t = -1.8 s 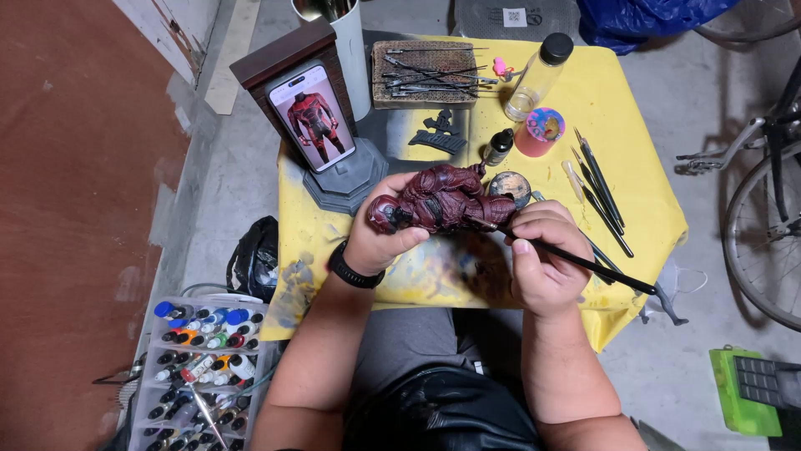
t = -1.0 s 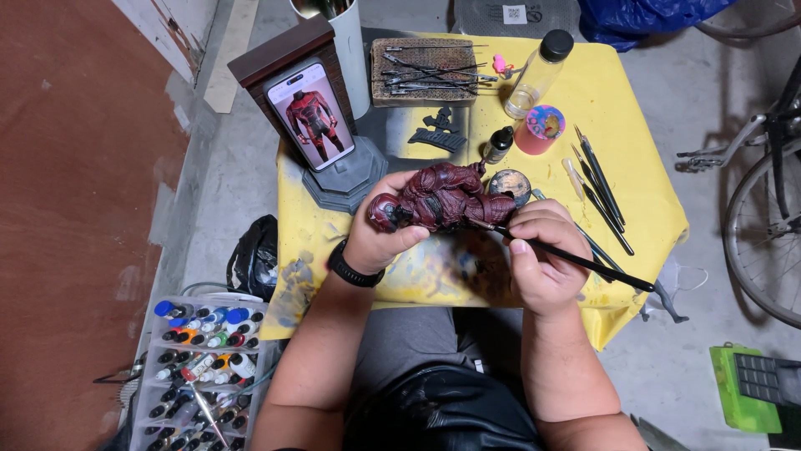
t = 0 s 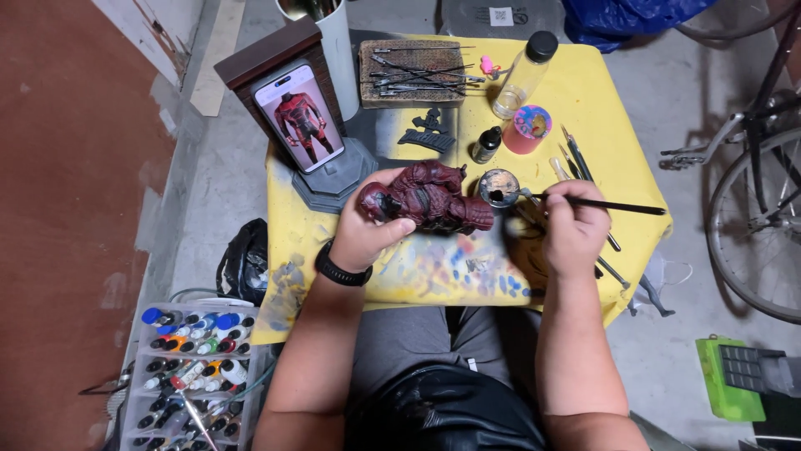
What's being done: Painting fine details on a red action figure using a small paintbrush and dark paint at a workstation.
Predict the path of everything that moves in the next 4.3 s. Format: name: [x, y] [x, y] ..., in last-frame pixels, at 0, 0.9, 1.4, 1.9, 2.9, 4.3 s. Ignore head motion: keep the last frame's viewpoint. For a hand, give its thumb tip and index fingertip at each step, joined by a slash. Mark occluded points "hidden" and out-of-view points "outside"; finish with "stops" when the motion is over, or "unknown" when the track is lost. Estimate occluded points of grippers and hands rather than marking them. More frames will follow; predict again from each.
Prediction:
long black paintbrush: [588, 203] [570, 252] [549, 267] stops
right hand: [556, 194]/[554, 194] [518, 239]/[517, 234] [498, 244]/[499, 239] [501, 244]/[499, 242] stops

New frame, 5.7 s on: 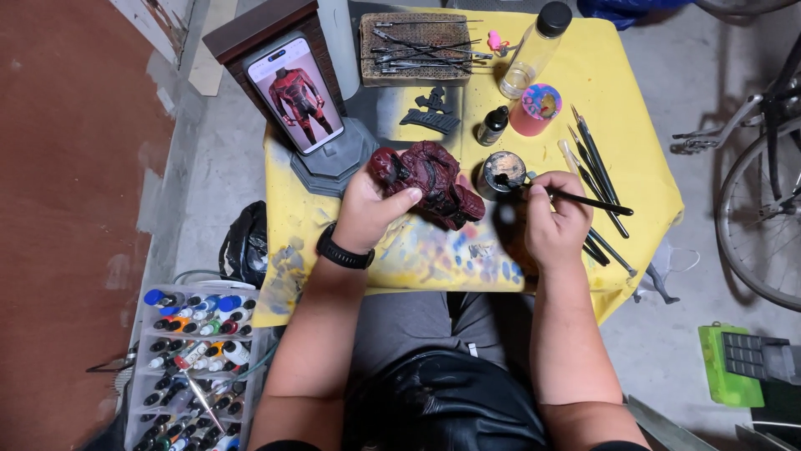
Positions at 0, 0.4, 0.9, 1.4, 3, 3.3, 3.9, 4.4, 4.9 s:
dark red action figure: [427, 182] [426, 183] [427, 185] [428, 185] [428, 184] [430, 184] [421, 161] [414, 153] [439, 198]
long black paintbrush: [571, 197] [560, 232] [542, 264] [533, 262] [541, 263] [574, 260] hidden hidden [538, 216]
left hand: [422, 193]/[411, 154] [423, 195]/[413, 154] [424, 209]/[411, 153] [423, 208]/[411, 153] [424, 207]/[411, 154] [425, 207]/[409, 153] [413, 176]/[393, 134] [399, 174]/[383, 143] [419, 201]/[424, 183]
right hand: [538, 186]/[535, 185] [522, 215]/[523, 214] [500, 236]/[502, 231] [492, 236]/[492, 228] [499, 238]/[498, 231] [536, 232]/[528, 220] unknown

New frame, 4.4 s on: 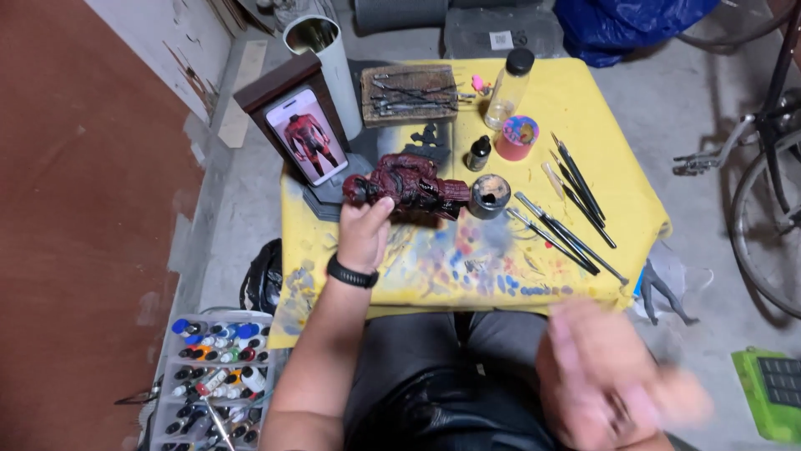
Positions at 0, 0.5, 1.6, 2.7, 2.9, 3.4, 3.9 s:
dark red action figure: [408, 188] [429, 223] [452, 290] [409, 198] [415, 199] [409, 203] [419, 222]
long black paintbrush: hidden [516, 236] [532, 278] [561, 204] [562, 198] [550, 201] [575, 251]
left hand: [396, 207]/[381, 181] [411, 226]/[415, 211] [399, 256]/[458, 284] [378, 201]/[401, 174] [392, 205]/[407, 179] [387, 207]/[397, 178] [390, 221]/[418, 193]
right hand: [517, 373]/[578, 348] [464, 255]/[497, 227] [501, 289]/[502, 274] [528, 197]/[526, 185] [528, 198]/[524, 195] [522, 199]/[514, 200] [522, 235]/[520, 229]

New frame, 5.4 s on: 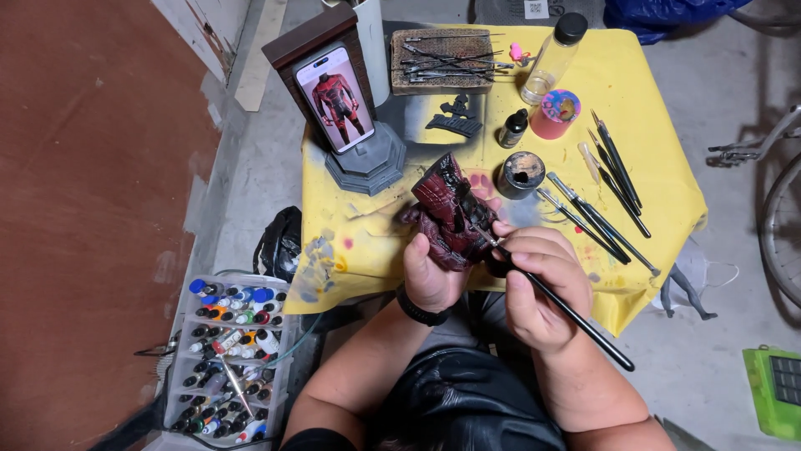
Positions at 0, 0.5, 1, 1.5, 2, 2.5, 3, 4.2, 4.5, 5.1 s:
left hand: [421, 228]/[463, 177] [423, 235]/[469, 182] [422, 236]/[466, 182] [423, 235]/[467, 180] [422, 236]/[464, 183] [433, 237]/[455, 188] [432, 234]/[454, 187] [430, 226]/[448, 182] [389, 231]/[404, 196] [431, 231]/[447, 185]
right hand: [514, 272]/[516, 259] [504, 263]/[503, 251] stops

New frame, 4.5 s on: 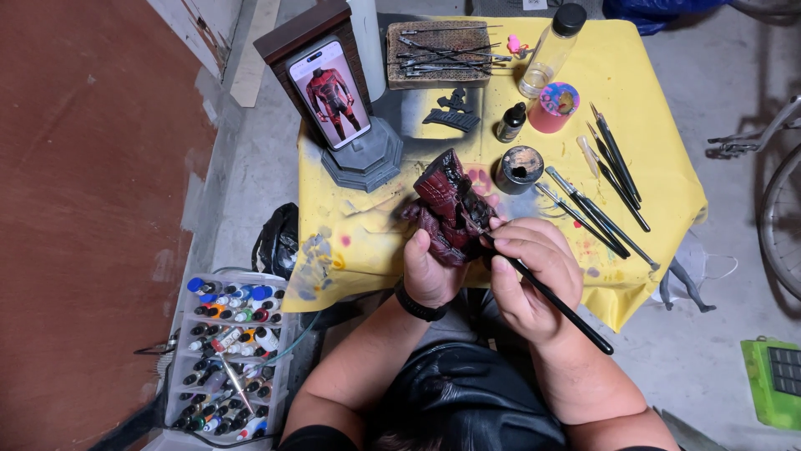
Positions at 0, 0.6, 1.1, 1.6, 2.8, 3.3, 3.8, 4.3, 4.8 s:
dark red action figure: [449, 209] [449, 210] [449, 210] [445, 197] [437, 201] stops
long black paintbrush: [542, 287] [547, 289] [550, 289] [614, 196] [540, 240] [532, 236] [532, 237] [534, 239] [524, 242]
left hand: [387, 227]/[402, 193] [430, 228]/[446, 181] [433, 231]/[448, 181] [435, 213]/[422, 185] [425, 210]/[412, 187] stops
right hand: [499, 255]/[498, 243] [501, 257]/[500, 246] [507, 258]/[504, 246] [581, 179]/[574, 180] [509, 226]/[510, 220] [505, 226]/[507, 219] [505, 228]/[505, 220] [505, 228]/[505, 222] [486, 223]/[488, 220]

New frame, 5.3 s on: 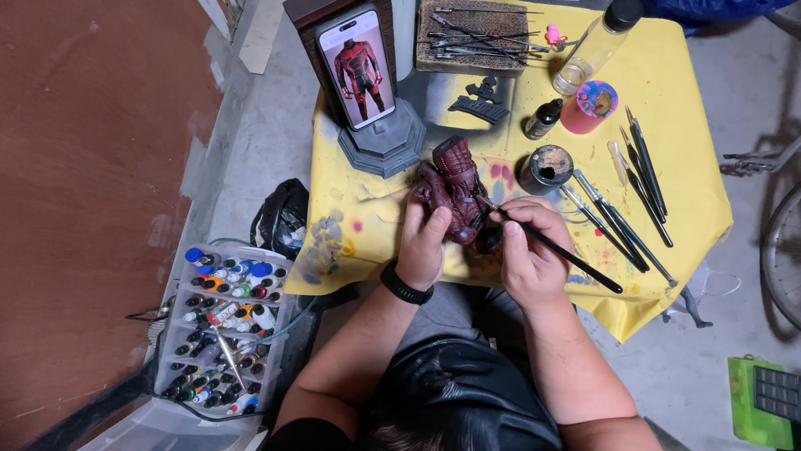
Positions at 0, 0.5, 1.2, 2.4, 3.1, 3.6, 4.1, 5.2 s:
long black paintbrush: [549, 243] [559, 245] [555, 269] stops
right hand: [510, 220]/[509, 216] [524, 224]/[521, 222] [513, 242]/[511, 239] [505, 239]/[504, 236] stops

